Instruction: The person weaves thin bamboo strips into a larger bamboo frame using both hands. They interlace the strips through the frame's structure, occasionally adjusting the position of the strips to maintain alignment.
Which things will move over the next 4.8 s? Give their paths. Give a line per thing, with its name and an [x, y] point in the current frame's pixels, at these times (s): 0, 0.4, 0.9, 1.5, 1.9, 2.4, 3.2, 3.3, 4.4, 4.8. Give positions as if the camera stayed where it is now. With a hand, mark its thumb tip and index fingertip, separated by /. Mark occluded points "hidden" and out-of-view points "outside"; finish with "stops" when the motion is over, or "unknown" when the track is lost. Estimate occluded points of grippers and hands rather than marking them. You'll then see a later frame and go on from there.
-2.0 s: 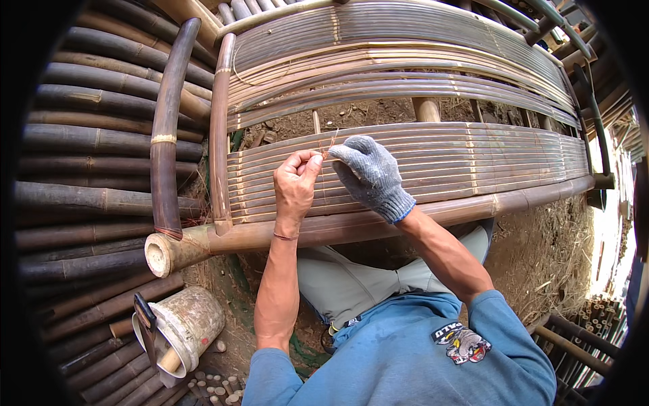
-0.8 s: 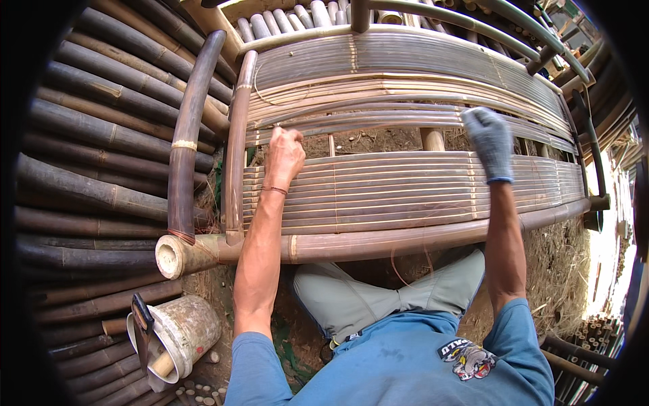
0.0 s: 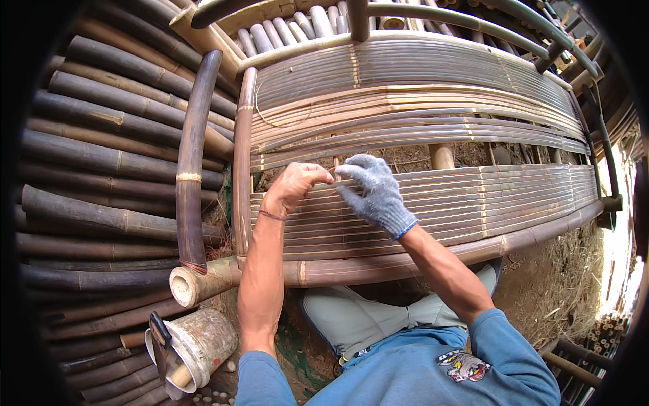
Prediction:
thin copper-colored binding wire: [336, 181] [435, 251] [497, 291] [511, 273] [502, 236] [371, 237] [362, 214] [359, 213] [348, 203] [346, 174]
left hand: [328, 177]/[329, 182] [312, 169]/[299, 163] [407, 200]/[400, 200] [439, 247]/[440, 219] [433, 231]/[426, 218] [409, 305]/[417, 295] [332, 186]/[332, 183] [331, 186]/[332, 183] [341, 183]/[346, 181] [340, 175]/[341, 175]
right hand: [343, 187]/[341, 172] [554, 301]/[529, 307] [521, 330]/[536, 323] [567, 311]/[569, 312] [619, 270]/[613, 266] [344, 165]/[351, 178] [365, 228]/[373, 226] [365, 228]/[373, 227] [357, 121]/[373, 132] [336, 97]/[350, 110]

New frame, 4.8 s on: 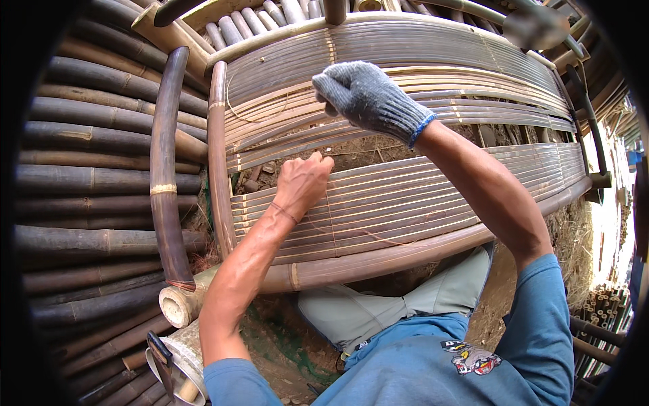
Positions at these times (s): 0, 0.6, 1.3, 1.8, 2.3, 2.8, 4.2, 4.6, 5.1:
thin copper-colored binding wire: [331, 167] [406, 146] [329, 171] [335, 168] [330, 155] [308, 148] [334, 178] [348, 174] [352, 209]
left hand: [324, 168]/[324, 168] [296, 178]/[302, 169] [309, 168]/[307, 170] [325, 175]/[325, 171] [328, 160]/[317, 154] [324, 187]/[319, 177] [319, 178]/[330, 172] [319, 173]/[328, 169] [319, 174]/[317, 172]
right hand: [315, 86]/[330, 99] [556, 89]/[538, 99] [352, 175]/[346, 151] [344, 155]/[352, 157] [349, 151]/[353, 151] [291, 101]/[291, 117] [313, 125]/[334, 132] [358, 187]/[376, 187] [367, 227]/[376, 230]

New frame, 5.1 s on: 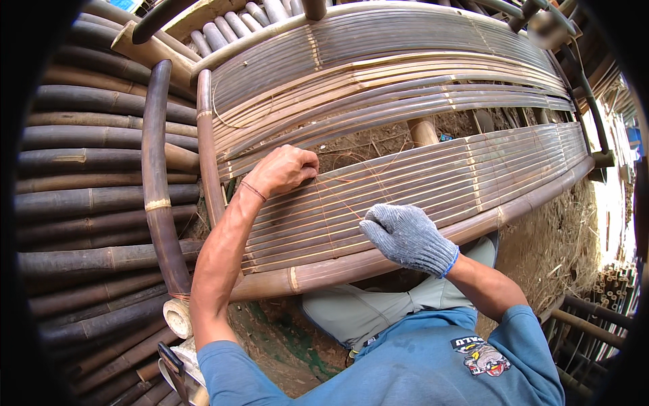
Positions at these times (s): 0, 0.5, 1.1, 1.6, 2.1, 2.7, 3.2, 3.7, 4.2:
thin copper-colored binding wire: [350, 206] [314, 203] [386, 199] [453, 248] stops
thin copper-colored binding wire: hidden hidden hidden [554, 189] [554, 189] [554, 189] [554, 189] [523, 149] [489, 137]
left hand: [314, 173]/[311, 170] [318, 160]/[315, 159] [372, 160]/[367, 149] [480, 173]/[487, 155] [438, 134]/[434, 122] [462, 139]/[448, 145] [456, 137]/[448, 138] [466, 137]/[458, 140] [466, 138]/[457, 141]
right hand: [364, 225]/[374, 227] [316, 253]/[323, 251] [448, 227]/[441, 226] [534, 272]/[546, 267] [519, 209]/[524, 206] [500, 201]/[499, 201] [490, 202]/[502, 198] [518, 143]/[516, 140] [474, 133]/[472, 130]

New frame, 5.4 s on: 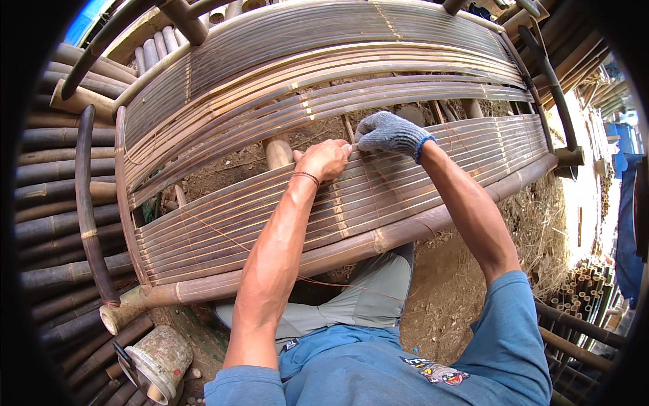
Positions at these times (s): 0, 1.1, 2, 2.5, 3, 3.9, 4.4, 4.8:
thin copper-colored binding wire: [304, 279] [304, 279] [304, 279] [304, 279] [304, 279] [304, 279] [304, 279] [262, 251]
thin copper-colored binding wire: [356, 148] [388, 176] [379, 142] [374, 168] [380, 160] hidden hidden hidden
long thin bamboo slat: hidden hidden hidden [337, 115] [334, 111] [311, 145] [267, 161] [267, 161]
left hand: [349, 145]/[346, 150] [351, 137]/[350, 135] [347, 144]/[339, 155] [346, 147]/[343, 150] [188, 180]/[183, 168] [150, 216]/[148, 208] [312, 202]/[302, 164] [241, 257]/[250, 228]
right hand: [362, 146]/[360, 143] [399, 209]/[408, 195] [395, 130]/[413, 145] [388, 191]/[393, 190] [432, 160]/[432, 166] [366, 117]/[371, 123] [550, 257]/[548, 236] [278, 270]/[294, 251]

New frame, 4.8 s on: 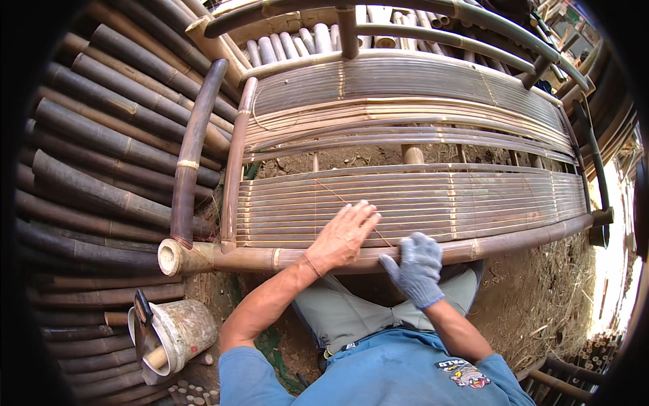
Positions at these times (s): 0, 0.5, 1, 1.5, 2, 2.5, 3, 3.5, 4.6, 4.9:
thin copper-colored binding wire: [383, 238] [359, 147] [323, 190] [319, 131] [362, 234] [338, 229] [350, 188] [342, 210] [370, 215] [370, 215]
thin copper-colored binding wire: hidden hidden hidden hidden hidden hidden hidden hidden [497, 210] [484, 157]
long thin bamboo slat: [406, 166] [406, 166] [406, 166] [406, 166] [406, 166] [406, 166] [387, 168] [396, 170] [468, 167] [468, 167]
left hand: [357, 240]/[379, 215] [275, 161]/[284, 161] [320, 176]/[319, 177] [303, 164]/[303, 169] [319, 160]/[313, 147] [408, 292]/[398, 287] [310, 171]/[308, 178] [308, 174]/[305, 180] [504, 197]/[500, 191] [440, 152]/[437, 152]
right hand: [391, 258]/[408, 244] [454, 144]/[454, 146] [334, 176]/[337, 176] [346, 156]/[352, 142] [459, 245]/[450, 255] [336, 194]/[344, 214] [367, 148]/[381, 164] [358, 229]/[372, 240] [530, 226]/[522, 222] [550, 169]/[545, 173]

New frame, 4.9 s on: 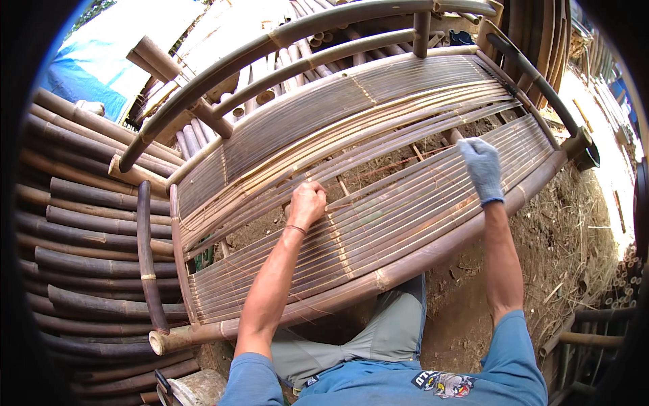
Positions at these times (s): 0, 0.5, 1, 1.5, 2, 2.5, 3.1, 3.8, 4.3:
thin copper-colored binding wire: [390, 164] [359, 202] [422, 214] [421, 233] [369, 207] [379, 180] [384, 219] [386, 221] hidden
long thin bamboo slat: [348, 197] [348, 197] [348, 197] [353, 198] [357, 196] [358, 197] [359, 195] [383, 179] [383, 179]
left hand: [324, 192]/[325, 192] [341, 201]/[338, 203] [338, 185]/[337, 195] [345, 201]/[341, 210] [350, 200]/[347, 196] [351, 199]/[351, 203] [348, 201]/[347, 200] [358, 190]/[348, 192] [378, 188]/[366, 171]
right hand: [460, 143]/[458, 150] [361, 190]/[363, 189] [522, 249]/[510, 262] [511, 269]/[518, 258] [372, 220]/[384, 220] [391, 152]/[404, 175] [402, 252]/[410, 253] [518, 306]/[535, 301] [477, 208]/[482, 208]

